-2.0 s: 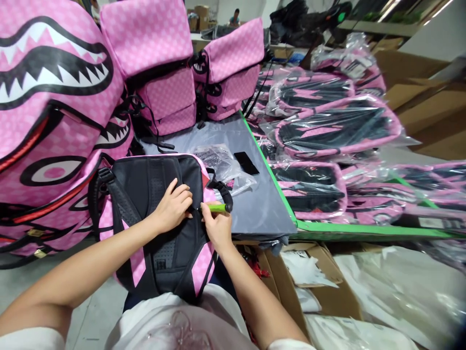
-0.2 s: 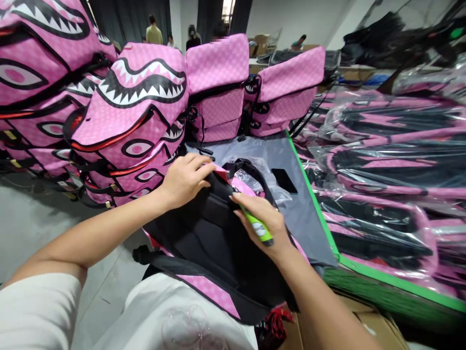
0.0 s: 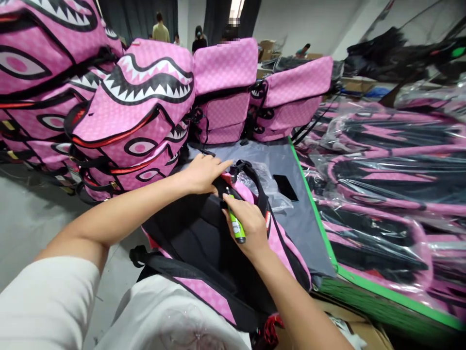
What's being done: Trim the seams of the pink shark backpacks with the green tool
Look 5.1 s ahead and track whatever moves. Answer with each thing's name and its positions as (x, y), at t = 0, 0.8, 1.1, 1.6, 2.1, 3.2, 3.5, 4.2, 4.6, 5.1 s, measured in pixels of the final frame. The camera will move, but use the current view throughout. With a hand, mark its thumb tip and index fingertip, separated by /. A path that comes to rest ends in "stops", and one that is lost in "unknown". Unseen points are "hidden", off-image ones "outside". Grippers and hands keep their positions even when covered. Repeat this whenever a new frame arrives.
pink and black backpack: (218, 248) (219, 236) (220, 236) (221, 233) stops
green trimming tool: (235, 222) (247, 227) (253, 207) (241, 186) (242, 190) (249, 200) (236, 200) stops
left hand: (217, 190)/(234, 160) (221, 197)/(245, 167) (223, 193)/(242, 165) (225, 192)/(236, 163) (221, 190)/(234, 166) (214, 187)/(229, 161) stops
right hand: (226, 208)/(221, 195) (234, 215)/(236, 201) (244, 202)/(241, 193) (228, 199)/(237, 175) (234, 199)/(239, 176) (241, 196)/(240, 188) (232, 200)/(228, 195) (233, 203)/(225, 198) (236, 202)/(222, 197) (235, 202)/(221, 197)

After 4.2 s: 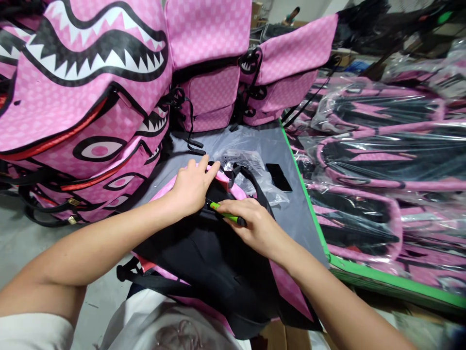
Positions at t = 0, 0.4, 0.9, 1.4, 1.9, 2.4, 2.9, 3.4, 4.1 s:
pink and black backpack: (217, 253) (217, 255) (219, 254) (216, 254) (215, 256) (229, 269) (236, 268) (240, 267) (221, 263)
green trimming tool: (226, 213) (226, 213) (228, 214) (227, 214) (226, 217) (222, 222) (224, 226) (216, 241) (222, 205)
left hand: (205, 194)/(219, 163) (205, 194)/(219, 163) (204, 194)/(219, 163) (206, 193)/(219, 164) (202, 195)/(219, 164) (189, 209)/(222, 163) (185, 194)/(220, 167) (185, 199)/(220, 157) (154, 213)/(153, 176)
right hand: (228, 217)/(217, 213) (231, 217)/(214, 212) (231, 217)/(212, 212) (230, 217)/(214, 212) (227, 220)/(214, 212) (218, 225)/(214, 214) (220, 228)/(215, 219) (214, 241)/(205, 234) (201, 219)/(208, 199)

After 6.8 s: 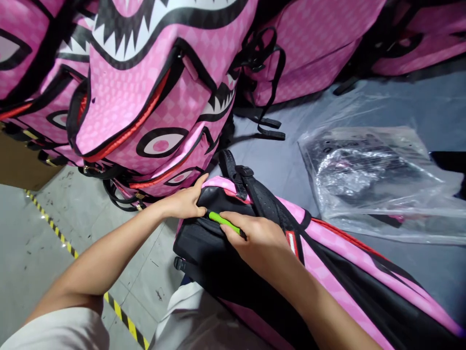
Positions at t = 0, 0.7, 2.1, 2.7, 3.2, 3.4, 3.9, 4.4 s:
pink and black backpack: (299, 280) (299, 286) (299, 289) (303, 293) (306, 296) (302, 295) (301, 297) (307, 299)
green trimming tool: (224, 223) (217, 225) (216, 221) (220, 222) (219, 221) (213, 221) (210, 220) (224, 222)
right hand: (224, 224)/(217, 217) (222, 229)/(214, 219) (230, 232)/(213, 220) (231, 231)/(214, 218) (229, 233)/(213, 217) (223, 233)/(209, 219) (223, 232)/(208, 218) (233, 231)/(221, 216)

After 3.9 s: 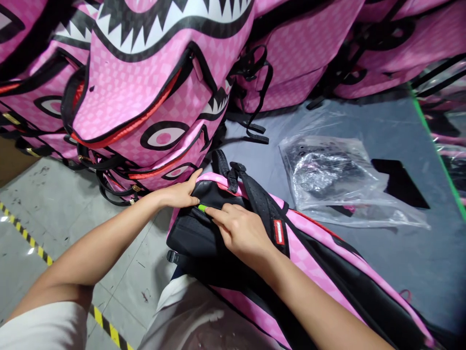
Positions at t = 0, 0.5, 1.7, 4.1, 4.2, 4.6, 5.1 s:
pink and black backpack: (284, 272) (288, 274) (277, 271) (250, 263) (251, 264) (266, 288) (266, 288)
green trimming tool: (208, 211) (220, 212) (210, 213) (373, 220) (352, 218) (465, 248) (429, 322)
black and pink hang tag: (344, 209) (344, 209) (344, 209) (344, 209) (344, 209) (344, 209) (264, 220)
left hand: (200, 204)/(200, 169) (200, 207)/(196, 168) (199, 204)/(199, 169) (196, 203)/(195, 176) (196, 203)/(194, 179) (210, 215)/(201, 185) (280, 258)/(265, 253)
right hand: (219, 221)/(205, 209) (228, 220)/(217, 207) (217, 218)/(208, 210) (381, 219)/(375, 216) (352, 214)/(357, 213) (437, 231)/(404, 214) (340, 275)/(321, 250)

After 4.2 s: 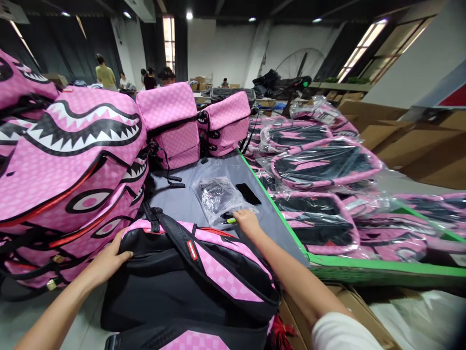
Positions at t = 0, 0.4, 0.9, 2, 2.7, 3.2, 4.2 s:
green trimming tool: (233, 221) (252, 217) (217, 247) (147, 260) (127, 257) (123, 248) (126, 247)
black and pink hang tag: (228, 216) (228, 216) (192, 243) (227, 219) stops
left hand: (131, 248)/(129, 227) (131, 243)/(128, 227) (173, 251)/(172, 256) (128, 270)/(125, 260) stops
right hand: (231, 218)/(234, 217) (243, 214)/(235, 210) (196, 246)/(188, 237) (158, 250)/(157, 255) (135, 257)/(130, 260) (127, 253)/(127, 255) (132, 249)/(133, 249)

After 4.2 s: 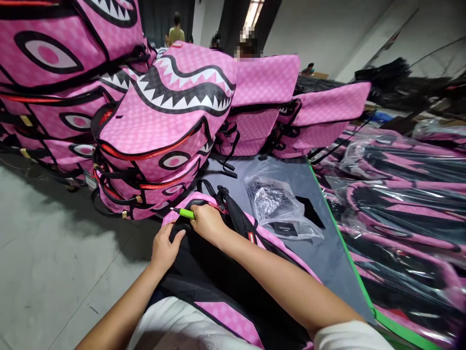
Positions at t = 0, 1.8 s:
pink and black backpack: (229, 280) (216, 231)
green trimming tool: (186, 214) (188, 226)

